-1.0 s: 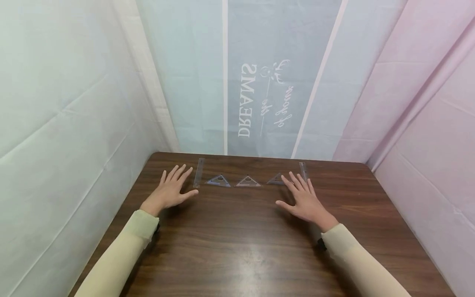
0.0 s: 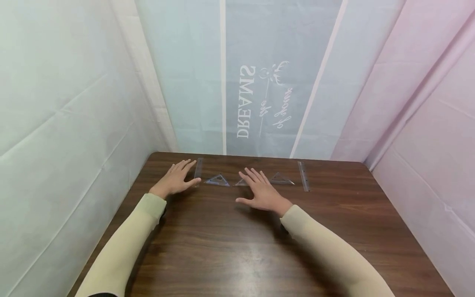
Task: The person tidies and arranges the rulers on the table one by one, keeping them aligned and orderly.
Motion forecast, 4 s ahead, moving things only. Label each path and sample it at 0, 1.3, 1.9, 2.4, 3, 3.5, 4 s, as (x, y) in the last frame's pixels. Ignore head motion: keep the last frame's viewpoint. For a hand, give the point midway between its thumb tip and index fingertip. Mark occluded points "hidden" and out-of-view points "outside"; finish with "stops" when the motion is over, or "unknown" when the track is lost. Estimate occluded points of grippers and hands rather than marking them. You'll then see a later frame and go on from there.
right hand: (241, 187) (201, 188) stops

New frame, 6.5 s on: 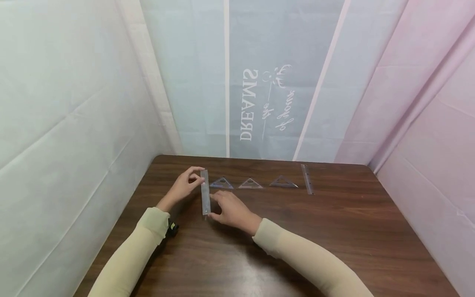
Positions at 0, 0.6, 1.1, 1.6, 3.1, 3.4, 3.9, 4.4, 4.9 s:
clear straight ruler: (205, 193) (206, 199) (205, 204) (198, 216) (186, 228) (185, 219) (187, 207) (188, 213) (188, 222)
left hand: (206, 175) (206, 188) (206, 194) (201, 202) (191, 212) (190, 212) unknown
right hand: (211, 207) (213, 217) (211, 222) (204, 234) (191, 245) stops

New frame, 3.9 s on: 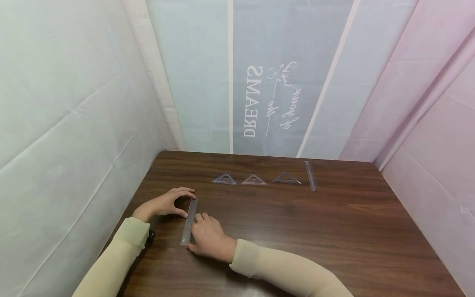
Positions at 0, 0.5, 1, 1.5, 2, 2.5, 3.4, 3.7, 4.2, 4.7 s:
right hand: (193, 241) (193, 242) (194, 243) (194, 243) (195, 243) (200, 233) (240, 215) (256, 210) (282, 201) (300, 194)

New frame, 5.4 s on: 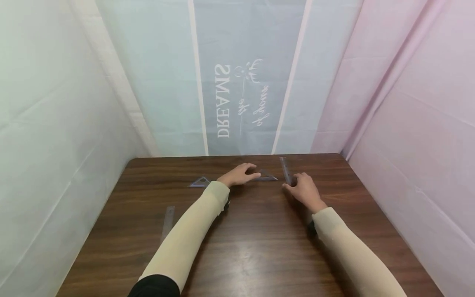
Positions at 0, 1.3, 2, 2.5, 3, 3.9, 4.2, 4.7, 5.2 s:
bluish straight ruler: (286, 171) (286, 169) (283, 169) (280, 170) (279, 171) (276, 173) (276, 172) (273, 170) (266, 169)
right hand: (293, 184) (293, 183) (293, 184) (294, 184) (295, 186) (293, 185) (293, 183) (290, 182) (279, 181)

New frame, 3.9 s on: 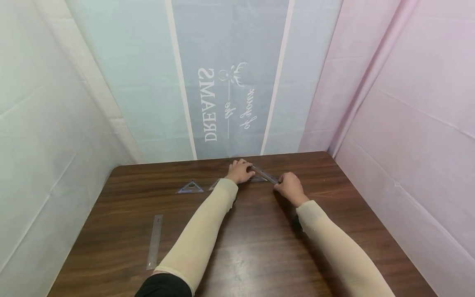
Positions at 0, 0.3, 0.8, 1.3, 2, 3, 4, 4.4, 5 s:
bluish straight ruler: (265, 176) (265, 175) (262, 173) (254, 172) (242, 174) (219, 187) (198, 209) (190, 216) (180, 226)
left hand: (257, 168) (256, 168) (254, 167) (249, 165) (238, 164) (216, 177) (195, 196) (188, 203) (180, 213)
right hand: (282, 188) (282, 185) (278, 184) (268, 184) (253, 186) (228, 202) (205, 226) (196, 234) (186, 246)

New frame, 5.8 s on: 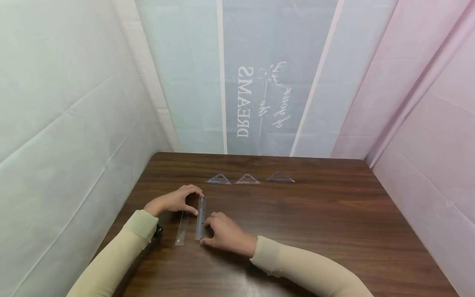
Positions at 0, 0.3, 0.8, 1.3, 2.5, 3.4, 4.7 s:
left hand: (203, 207) (202, 207) (201, 209) (202, 209) (202, 209) (206, 197) (218, 181)
right hand: (205, 238) (204, 238) (203, 240) (204, 241) (204, 242) (205, 240) (228, 186)

